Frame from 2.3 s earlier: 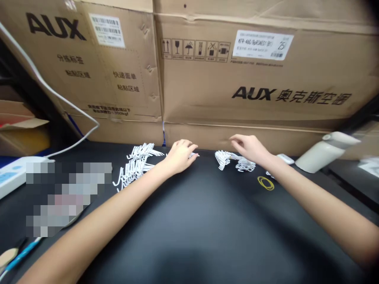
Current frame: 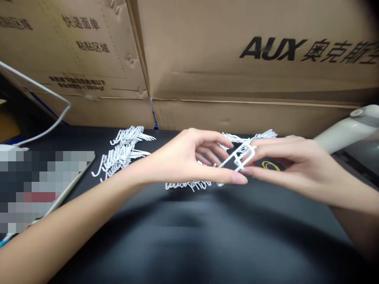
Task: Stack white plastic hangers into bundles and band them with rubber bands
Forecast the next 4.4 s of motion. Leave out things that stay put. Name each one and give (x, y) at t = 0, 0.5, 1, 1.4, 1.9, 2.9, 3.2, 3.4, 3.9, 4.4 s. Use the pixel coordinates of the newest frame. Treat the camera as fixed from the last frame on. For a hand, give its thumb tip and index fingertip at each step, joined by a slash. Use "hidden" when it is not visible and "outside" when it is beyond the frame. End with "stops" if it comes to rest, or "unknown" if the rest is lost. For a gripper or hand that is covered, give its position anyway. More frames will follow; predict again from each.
stack of white plastic hangers: (238, 157) (208, 142) (213, 150) (216, 159) (226, 167) (229, 155) (230, 159) (226, 158) (226, 166) (220, 168)
white plastic hanger: hidden hidden (228, 173) (258, 135) (239, 166) hidden hidden hidden hidden hidden
left hand: (245, 185)/(239, 154) (219, 137)/(218, 140) (223, 151)/(221, 152) (227, 165)/(225, 163) (242, 180)/(235, 172) (248, 164)/(235, 154) (251, 170)/(237, 156) (252, 163)/(240, 156) (249, 154)/(238, 170) (251, 156)/(235, 170)
right hand: (246, 175)/(242, 175) (220, 169)/(220, 171) (240, 174)/(245, 180) (270, 151)/(265, 145) (273, 170)/(269, 173) (247, 170)/(247, 164) (246, 171)/(238, 169) (244, 169)/(237, 169) (245, 173)/(240, 177) (246, 177)/(233, 176)

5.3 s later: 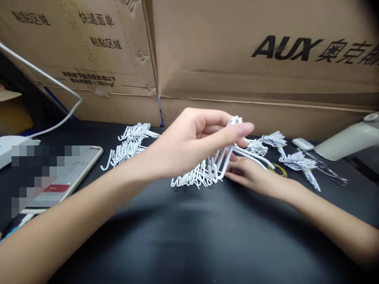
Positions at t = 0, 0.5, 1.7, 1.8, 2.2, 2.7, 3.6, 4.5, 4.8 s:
stack of white plastic hangers: (227, 150) (226, 153) (237, 158) (234, 159) (233, 161) (222, 143) (230, 154) (236, 157) (236, 157)
white plastic hanger: hidden hidden hidden hidden hidden hidden (270, 139) (250, 151) (246, 154)
left hand: (254, 129)/(250, 146) (255, 139)/(242, 152) (269, 150)/(256, 151) (268, 149)/(254, 149) (259, 150)/(255, 128) (246, 124)/(241, 122) (260, 141)/(250, 135) (256, 149)/(254, 130) (256, 150)/(254, 118)

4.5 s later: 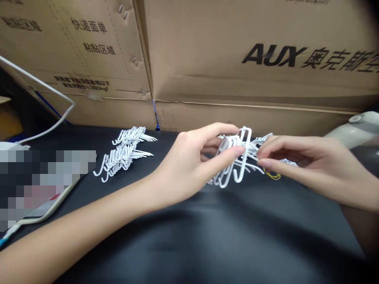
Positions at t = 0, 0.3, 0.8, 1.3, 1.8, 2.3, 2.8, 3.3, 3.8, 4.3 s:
stack of white plastic hangers: (227, 160) (228, 160) (225, 162) (225, 162) (232, 172) (245, 180) (241, 175) (233, 184) (230, 191) (231, 181)
left hand: (245, 153)/(244, 134) (245, 154)/(243, 122) (244, 149)/(241, 144) (243, 148)/(240, 141) (253, 160)/(248, 150) (266, 184)/(266, 150) (268, 205)/(261, 174) (256, 189)/(248, 150) (257, 184)/(249, 171) (249, 190)/(240, 178)
right hand: (261, 169)/(262, 166) (258, 174)/(259, 172) (252, 175)/(251, 173) (250, 169)/(243, 169) (246, 177)/(244, 182) (248, 180)/(248, 192) (247, 180)/(239, 184) (240, 184)/(251, 197) (237, 193)/(239, 203) (234, 191)/(236, 194)

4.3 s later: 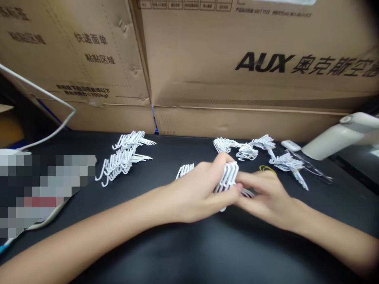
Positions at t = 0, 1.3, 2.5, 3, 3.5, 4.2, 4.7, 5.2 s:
stack of white plastic hangers: (226, 181) (203, 168) (208, 162) (215, 167) (215, 167) (216, 166) (216, 170) (223, 180)
white plastic hanger: hidden hidden (244, 149) (228, 166) (220, 169) hidden hidden hidden
left hand: (242, 190)/(235, 179) (234, 145)/(227, 160) (229, 149)/(224, 154) (236, 160)/(227, 150) (233, 163)/(228, 156) (236, 164)/(229, 153) (235, 160)/(232, 164) (243, 175)/(241, 175)
right hand: (229, 191)/(232, 195) (211, 181)/(215, 186) (256, 162)/(257, 160) (240, 173)/(244, 176) (231, 166)/(233, 174) (230, 170)/(231, 173) (224, 177)/(223, 183) (226, 188)/(222, 201)

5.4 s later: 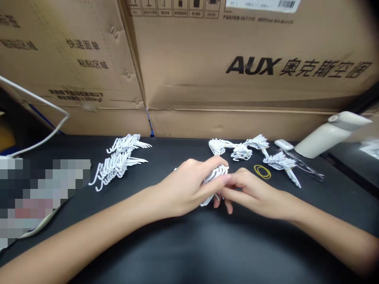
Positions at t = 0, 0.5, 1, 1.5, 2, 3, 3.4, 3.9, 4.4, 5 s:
stack of white plastic hangers: (214, 182) (215, 184) (216, 181) (210, 167) (182, 149) (201, 165) (204, 170) (203, 168) (204, 170) (204, 178)
white plastic hanger: hidden hidden hidden hidden (187, 181) (229, 160) (219, 172) (208, 170) hidden hidden
left hand: (232, 178)/(233, 175) (233, 180)/(236, 179) (235, 182)/(231, 173) (224, 160)/(220, 165) (196, 127)/(196, 137) (214, 150)/(210, 160) (219, 157)/(216, 166) (218, 155)/(215, 160) (221, 156)/(216, 161) (220, 154)/(219, 164)
right hand: (216, 189)/(214, 205) (214, 197)/(218, 212) (217, 192)/(226, 208) (221, 181)/(220, 193) (207, 186)/(205, 189) (246, 172)/(248, 176) (239, 185)/(239, 188) (232, 180)/(230, 186) (226, 181)/(223, 186) (219, 186)/(222, 195)

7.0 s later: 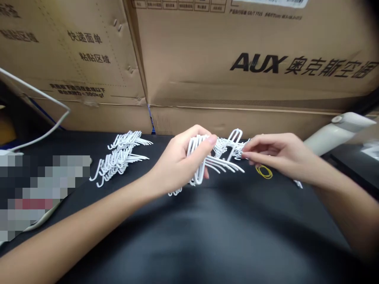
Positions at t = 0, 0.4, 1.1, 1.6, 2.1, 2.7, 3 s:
stack of white plastic hangers: (200, 158) (208, 167) (211, 167) (213, 174) (222, 185) stops
white plastic hanger: (232, 145) (245, 155) (225, 175) hidden hidden hidden hidden
left hand: (220, 140)/(213, 147) (234, 152)/(225, 160) (235, 155)/(229, 155) (241, 164)/(228, 159) (241, 187)/(234, 177) (239, 194)/(231, 182) (247, 209)/(234, 178)
right hand: (244, 158)/(243, 157) (262, 166)/(261, 165) (250, 183)/(248, 186) (245, 188)/(242, 188) (230, 196)/(236, 208) (223, 200)/(238, 214) (228, 203)/(238, 213)

